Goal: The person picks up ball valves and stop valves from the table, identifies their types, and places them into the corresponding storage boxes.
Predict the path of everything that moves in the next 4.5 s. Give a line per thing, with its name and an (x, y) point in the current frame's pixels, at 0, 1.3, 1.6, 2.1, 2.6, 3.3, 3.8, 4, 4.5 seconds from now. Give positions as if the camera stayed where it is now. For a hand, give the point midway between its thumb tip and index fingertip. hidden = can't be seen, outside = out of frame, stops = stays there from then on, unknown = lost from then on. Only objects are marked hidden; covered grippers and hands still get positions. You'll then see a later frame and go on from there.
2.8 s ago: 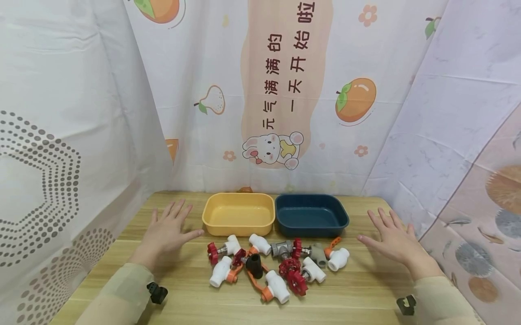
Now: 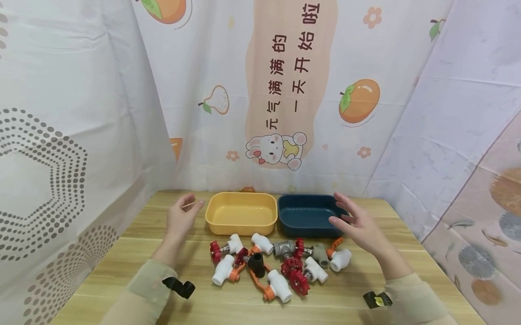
left hand: (194, 199) (198, 211) (200, 212) stops

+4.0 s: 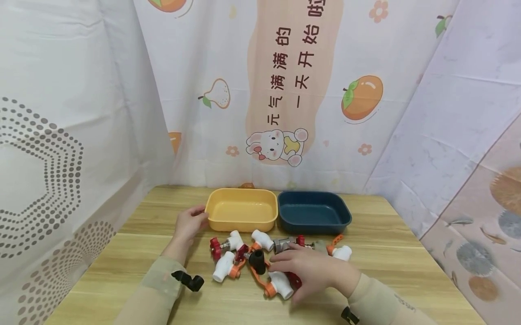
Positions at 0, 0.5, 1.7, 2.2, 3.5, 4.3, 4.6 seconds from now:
white ball valve with orange handle: (278, 283) (279, 286) (279, 286) (281, 279) (288, 244) (282, 220) (278, 214)
right hand: (277, 292) (275, 297) (273, 296) (276, 288) (285, 249) (277, 226) (273, 219)

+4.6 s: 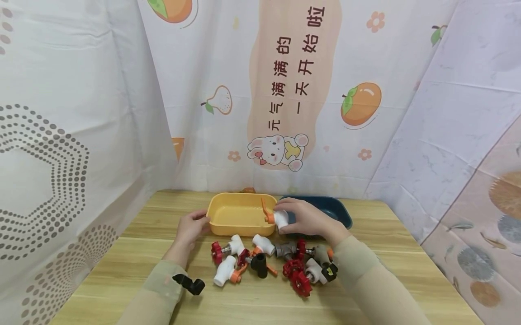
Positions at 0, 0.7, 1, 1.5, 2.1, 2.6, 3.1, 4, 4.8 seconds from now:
white ball valve with orange handle: (278, 218) (269, 205) (264, 202) (262, 206) (265, 210) (265, 217) stops
right hand: (274, 223) (262, 208) (258, 205) (257, 209) (258, 213) (260, 212) (264, 209) (280, 208) (295, 212)

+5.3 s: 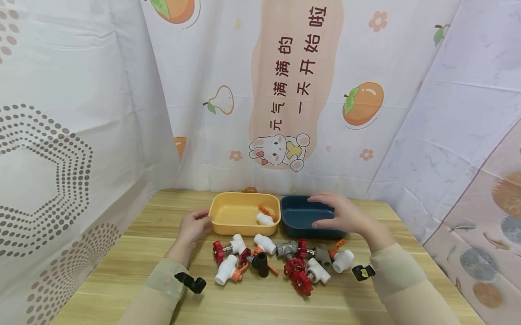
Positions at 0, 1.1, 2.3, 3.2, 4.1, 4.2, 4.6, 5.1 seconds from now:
right hand: (309, 215) (333, 224) (343, 246) (337, 261) stops

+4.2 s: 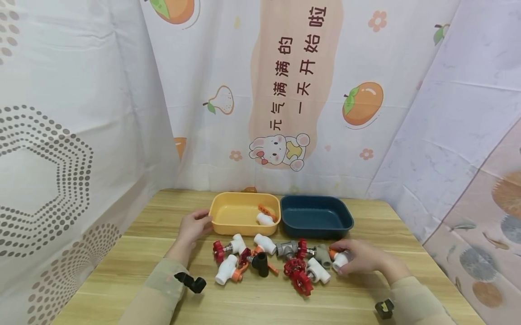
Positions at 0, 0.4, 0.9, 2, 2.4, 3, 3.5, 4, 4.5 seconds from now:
white ball valve with orange handle: (339, 261) (340, 262) (340, 261) (341, 255) (340, 252) (337, 241) (329, 233) (320, 226) (310, 219)
right hand: (334, 263) (334, 264) (335, 264) (335, 258) (334, 255) (329, 245) (321, 237) (313, 230) (303, 223)

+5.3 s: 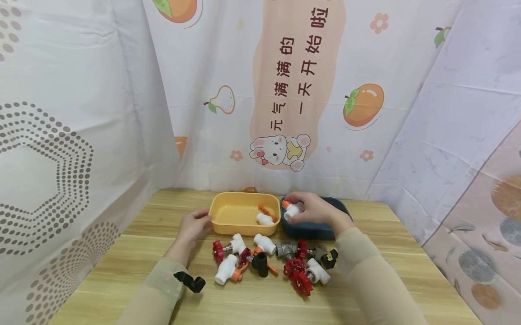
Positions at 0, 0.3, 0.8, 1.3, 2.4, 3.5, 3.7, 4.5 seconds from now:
white ball valve with orange handle: (291, 210) (284, 208) (270, 208) (264, 213) (241, 219) stops
right hand: (284, 212) (276, 210) (263, 209) (257, 216) (255, 211) (259, 209) (260, 208) (261, 212)

